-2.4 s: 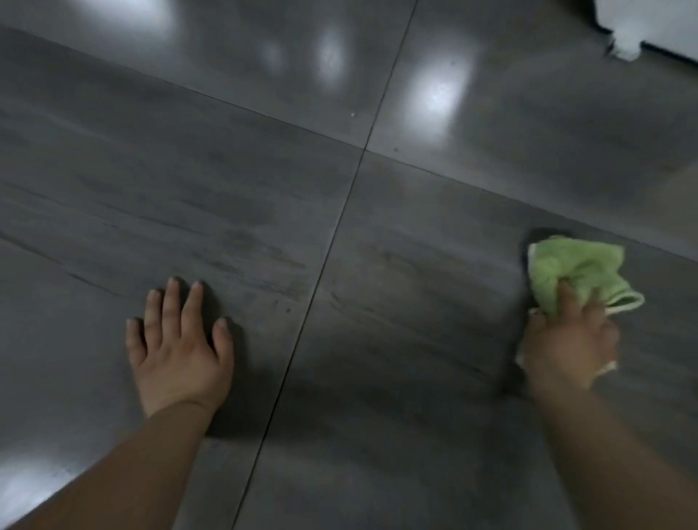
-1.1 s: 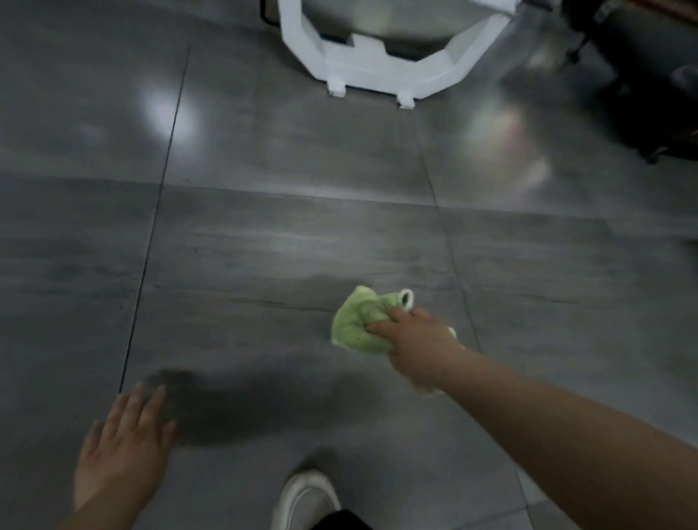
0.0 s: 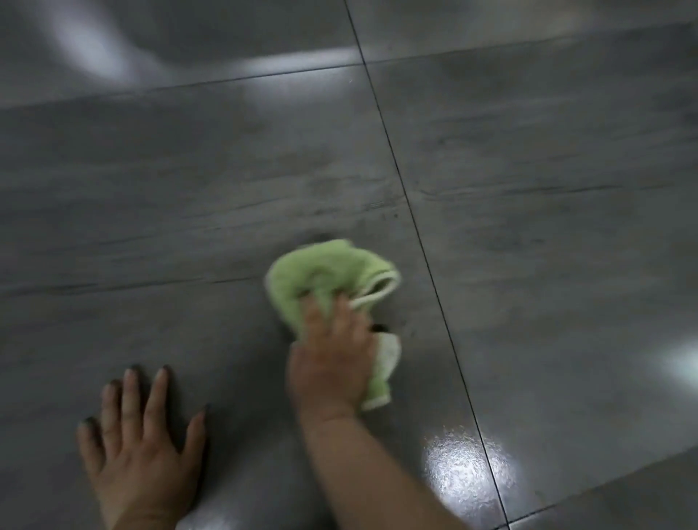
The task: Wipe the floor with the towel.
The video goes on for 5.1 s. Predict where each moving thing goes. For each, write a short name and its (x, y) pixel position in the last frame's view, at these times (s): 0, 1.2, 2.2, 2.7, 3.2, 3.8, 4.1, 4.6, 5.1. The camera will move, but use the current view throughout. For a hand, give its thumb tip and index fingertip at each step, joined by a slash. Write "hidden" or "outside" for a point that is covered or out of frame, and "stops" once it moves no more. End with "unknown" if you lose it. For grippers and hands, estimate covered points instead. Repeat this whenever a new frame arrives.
green towel with white trim: (334, 304) (522, 234) (507, 120) (383, 259) (400, 264) (252, 386) outside outside outside
left hand: (207, 398)/(163, 372) (182, 250)/(147, 224) (171, 226)/(147, 218) (171, 230)/(139, 198) (165, 417)/(43, 394) outside outside outside outside
right hand: (302, 339)/(313, 295) (504, 253)/(520, 225) (470, 142)/(494, 114) (371, 304)/(360, 271) (387, 326)/(387, 293) (218, 435)/(245, 360) outside outside outside

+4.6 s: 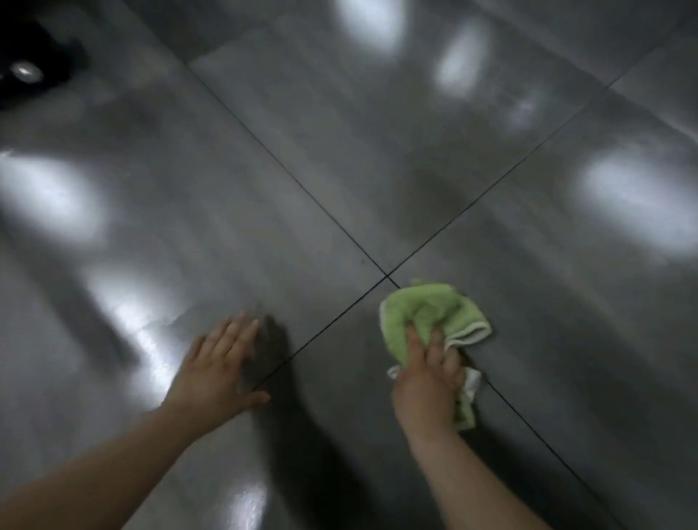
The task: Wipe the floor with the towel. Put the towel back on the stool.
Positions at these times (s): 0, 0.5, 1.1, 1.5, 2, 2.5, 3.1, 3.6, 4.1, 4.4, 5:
green towel with white trim: (433, 333) (371, 290) (312, 298) (183, 517) outside (200, 359) (211, 417) (241, 335) hidden hidden hidden
left hand: (281, 374)/(256, 304) (159, 485)/(59, 463) (149, 483)/(54, 459) outside outside outside outside (74, 471)/(48, 438) unknown
right hand: (388, 377)/(402, 332) (346, 316)/(354, 277) (309, 334)/(299, 297) outside outside (210, 380)/(193, 355) (271, 486)/(210, 446) (250, 338)/(209, 314) unknown

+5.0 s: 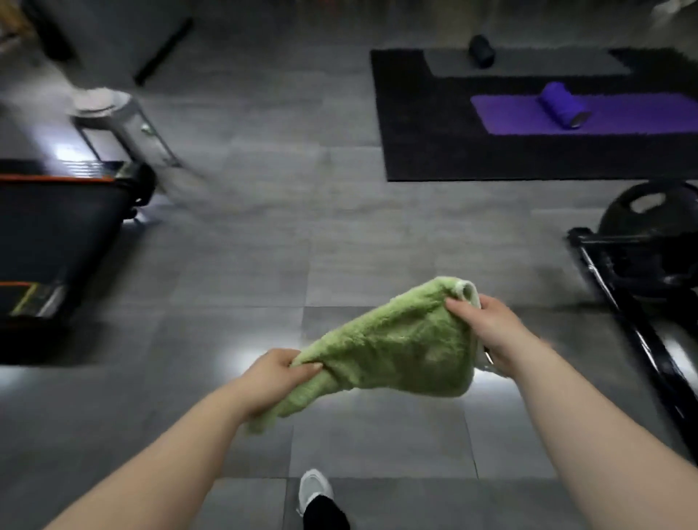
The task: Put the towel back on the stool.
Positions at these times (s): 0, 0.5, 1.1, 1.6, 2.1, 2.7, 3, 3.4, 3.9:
green towel with white trim: (393, 348) (251, 317) (272, 206) (171, 93) (160, 49) (98, 19) (84, 20) (79, 62) (85, 98)
left hand: (323, 363)/(319, 380) (223, 298)/(256, 303) (246, 198)/(241, 194) (151, 99)/(151, 106) (135, 59)/(136, 53) (71, 19)/(68, 20) (53, 18)/(51, 22) (54, 65)/(49, 72) (87, 97)/(71, 100)
right hand: (439, 298)/(437, 299) (235, 347)/(231, 343) (260, 176)/(269, 170) (159, 72)/(162, 80) (172, 39)/(165, 31) (107, 10)/(101, 3) (87, 10)/(81, 2) (74, 54)/(71, 56) (99, 93)/(96, 102)

